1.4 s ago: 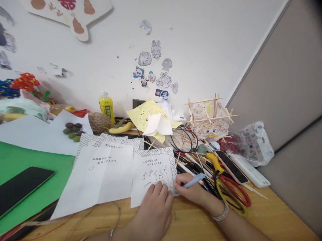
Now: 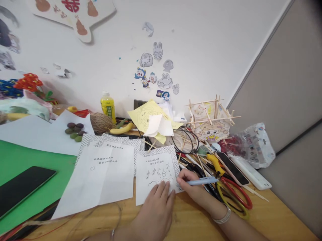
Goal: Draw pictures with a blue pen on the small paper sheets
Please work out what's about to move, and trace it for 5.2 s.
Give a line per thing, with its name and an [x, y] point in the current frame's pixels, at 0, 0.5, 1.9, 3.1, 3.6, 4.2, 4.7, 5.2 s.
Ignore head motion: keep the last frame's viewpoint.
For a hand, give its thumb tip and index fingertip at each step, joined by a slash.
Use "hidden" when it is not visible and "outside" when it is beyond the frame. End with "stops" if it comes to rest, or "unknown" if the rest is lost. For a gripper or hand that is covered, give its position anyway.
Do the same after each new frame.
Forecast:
light blue pen: [200, 181] [194, 187] [193, 187] [192, 187] [196, 188] [194, 190] [194, 188] [195, 188]
left hand: [171, 210]/[174, 191] [171, 211]/[171, 197] [171, 210]/[170, 205] stops
right hand: [177, 179]/[182, 185] [174, 184]/[179, 188] [174, 184]/[180, 190] [175, 184]/[182, 190] [175, 184]/[182, 192] [173, 187]/[179, 194] [174, 186]/[181, 193] [174, 184]/[179, 192]

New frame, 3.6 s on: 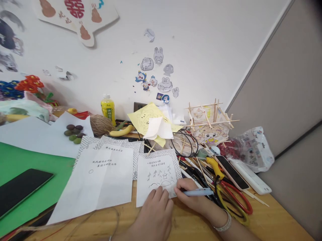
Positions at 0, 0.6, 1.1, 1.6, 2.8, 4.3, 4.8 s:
right hand: [174, 188]/[181, 196] [172, 191]/[179, 198] [174, 190]/[180, 198] [173, 188]/[179, 196] [172, 192]/[176, 198] stops

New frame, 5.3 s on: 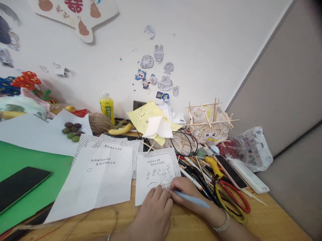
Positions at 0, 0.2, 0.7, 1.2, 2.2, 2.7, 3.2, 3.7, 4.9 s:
light blue pen: [190, 198] [191, 198] [191, 198] [192, 198] [193, 197] [193, 198] [193, 198] [195, 204] [192, 200]

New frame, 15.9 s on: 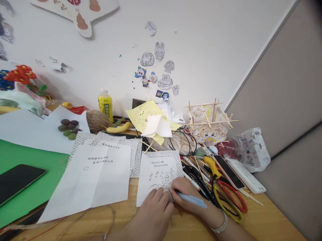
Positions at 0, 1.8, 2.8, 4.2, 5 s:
light blue pen: [191, 199] [181, 177] [176, 179] [178, 183] [178, 184]
small paper sheet with patterned border and drawings: [160, 177] hidden [162, 182] [164, 187] [164, 187]
right hand: [170, 189]/[176, 197] [160, 180]/[166, 183] [160, 185]/[166, 188] [160, 187]/[166, 193] [161, 187]/[167, 192]

